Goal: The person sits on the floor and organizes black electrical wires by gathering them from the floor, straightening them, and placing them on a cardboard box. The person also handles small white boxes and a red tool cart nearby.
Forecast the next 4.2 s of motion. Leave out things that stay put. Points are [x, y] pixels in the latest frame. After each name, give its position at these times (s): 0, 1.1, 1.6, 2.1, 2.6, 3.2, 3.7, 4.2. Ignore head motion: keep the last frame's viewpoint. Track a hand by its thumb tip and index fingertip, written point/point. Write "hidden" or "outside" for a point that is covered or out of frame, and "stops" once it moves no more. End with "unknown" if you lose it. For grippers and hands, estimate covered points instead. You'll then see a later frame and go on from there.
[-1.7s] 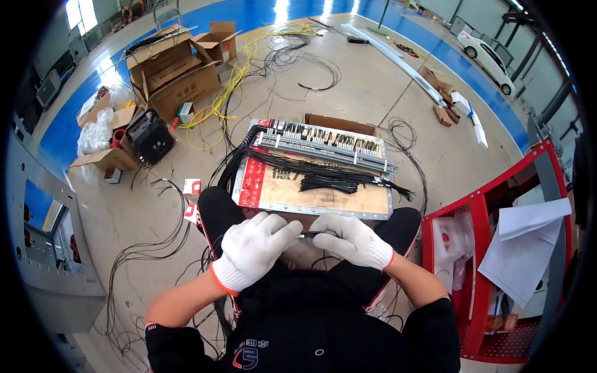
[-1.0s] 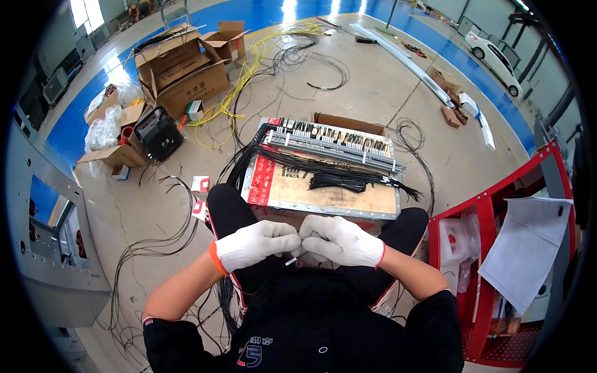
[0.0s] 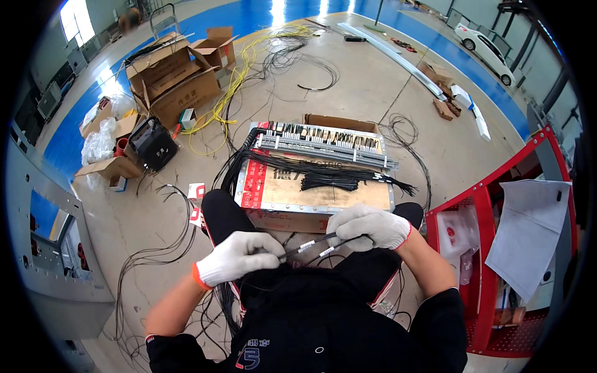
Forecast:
bunch of black wires with white labels: [303, 249] [323, 199] [327, 219] [336, 224] [301, 240] [294, 222] [278, 207] [286, 243]
left hand: [277, 263]/[282, 254] [100, 271]/[100, 267] [194, 225]/[202, 206] [318, 236]/[310, 248] [206, 245]/[208, 248] [286, 225]/[277, 219] [214, 239]/[215, 247] [274, 254]/[277, 240]
right hand: [343, 233]/[337, 242] [417, 165]/[414, 178] [357, 210]/[354, 210] [366, 214]/[363, 208] [457, 227]/[451, 227] [301, 239]/[298, 222] [409, 169]/[405, 179] [309, 257]/[305, 247]

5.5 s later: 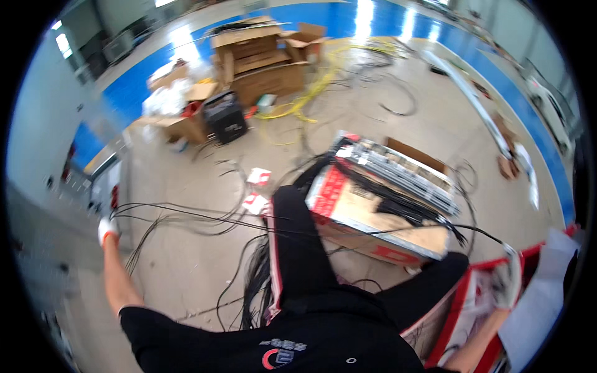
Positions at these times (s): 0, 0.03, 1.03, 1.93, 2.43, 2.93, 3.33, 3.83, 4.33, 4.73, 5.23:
bunch of black wires with white labels: [280, 228] [287, 223] [286, 246] [284, 263] [283, 254] [332, 241] [307, 244] [293, 256] [283, 267] [247, 252] [308, 263]
left hand: [118, 215]/[116, 219] [125, 213]/[122, 220] [285, 247]/[283, 231] [277, 253]/[288, 255] [222, 204]/[228, 203] [335, 236]/[348, 241] [310, 249]/[312, 250] [262, 259]/[282, 256] [265, 236]/[267, 235] [141, 217]/[142, 220] [183, 266]/[180, 269]
right hand: [508, 264]/[507, 251] [503, 266]/[501, 252] [297, 253]/[293, 260] [285, 273]/[286, 280] [344, 293]/[345, 303] [341, 254]/[336, 261] [324, 257]/[318, 266] [310, 267]/[306, 272] [299, 277]/[296, 285] [354, 269]/[353, 271] [356, 286]/[348, 290]

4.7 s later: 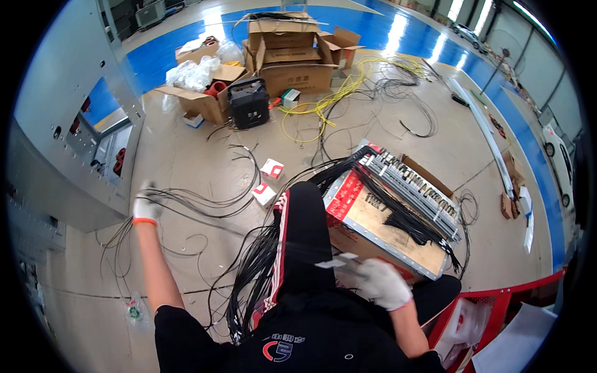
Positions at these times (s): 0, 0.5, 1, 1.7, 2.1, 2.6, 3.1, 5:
bunch of black wires with white labels: [257, 239] [314, 262] [277, 255] [268, 262] [271, 253] [264, 249] [239, 241] [415, 312]
left hand: [148, 181]/[148, 185] [181, 240]/[177, 243] [105, 132]/[111, 129] [242, 231]/[250, 228] [186, 199]/[189, 195] [166, 171]/[172, 170] [142, 158]/[149, 156] [117, 178]/[112, 174]
right hand: [365, 274]/[361, 276] [361, 291]/[352, 294] [322, 274]/[310, 278] [291, 281]/[291, 291] [373, 302]/[369, 312] [457, 326]/[453, 329] [493, 337]/[493, 337] [534, 279]/[534, 279]

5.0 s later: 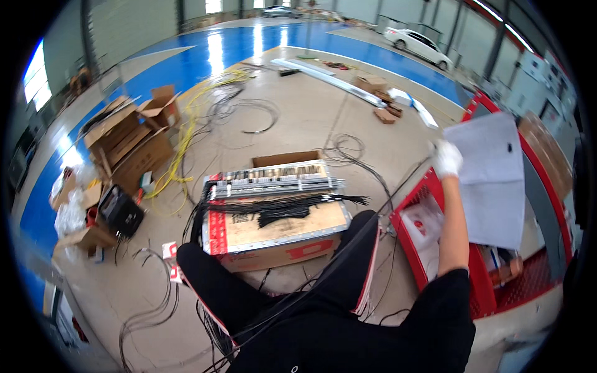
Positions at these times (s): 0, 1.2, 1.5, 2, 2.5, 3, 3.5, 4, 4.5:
bunch of black wires with white labels: [322, 275] hidden hidden [239, 260] [275, 253] [278, 257] [268, 251] [275, 263] [236, 258]

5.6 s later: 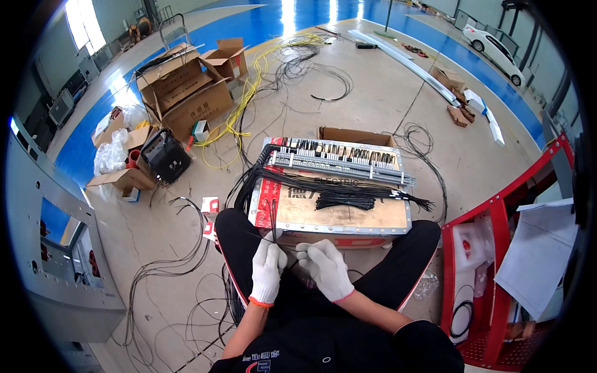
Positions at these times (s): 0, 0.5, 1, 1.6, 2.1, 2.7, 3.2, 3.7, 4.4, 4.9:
bunch of black wires with white labels: [273, 235] [293, 229] [291, 239] [296, 236] [300, 236] [300, 243] [300, 250] [308, 263] [303, 248] [303, 258]
black cable tie: [282, 245] hidden hidden hidden hidden hidden hidden hidden [316, 260] hidden
left hand: [274, 243]/[283, 235] [285, 252]/[287, 244] [288, 255]/[286, 247] [291, 257]/[289, 249] [292, 259]/[290, 250] [297, 261]/[296, 247] [299, 254]/[305, 248] [310, 267]/[314, 260] [299, 264]/[301, 265] [281, 280]/[288, 279]
right hand: [311, 249]/[309, 248] [291, 252]/[288, 243] [291, 254]/[290, 252] [292, 256]/[288, 253] [294, 257]/[293, 253] [294, 259]/[297, 261] [303, 257]/[298, 248] [308, 264]/[309, 260] [315, 258]/[316, 251] [354, 222]/[349, 226]

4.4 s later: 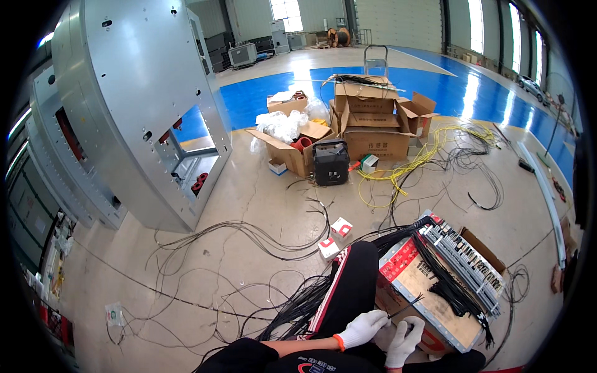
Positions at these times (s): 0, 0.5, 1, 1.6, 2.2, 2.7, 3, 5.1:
bunch of black wires with white labels: [399, 311] [395, 317] [406, 307] [454, 293] [461, 287] [463, 283] [461, 285] [426, 296]
black cable tie: [401, 325] hidden hidden [528, 319] [525, 328] [526, 321] [525, 329] hidden
left hand: [387, 319]/[385, 321] [366, 321]/[369, 324] [372, 304]/[371, 311] [389, 249]/[390, 247] [413, 225]/[411, 224] [415, 229]/[419, 227] [413, 231]/[413, 228] [396, 278]/[413, 274]
right hand: [402, 324]/[407, 319] [447, 317]/[442, 317] [433, 317]/[437, 304] [491, 317]/[486, 316] [492, 319]/[485, 324] [490, 317]/[485, 324] [490, 318]/[485, 325] outside

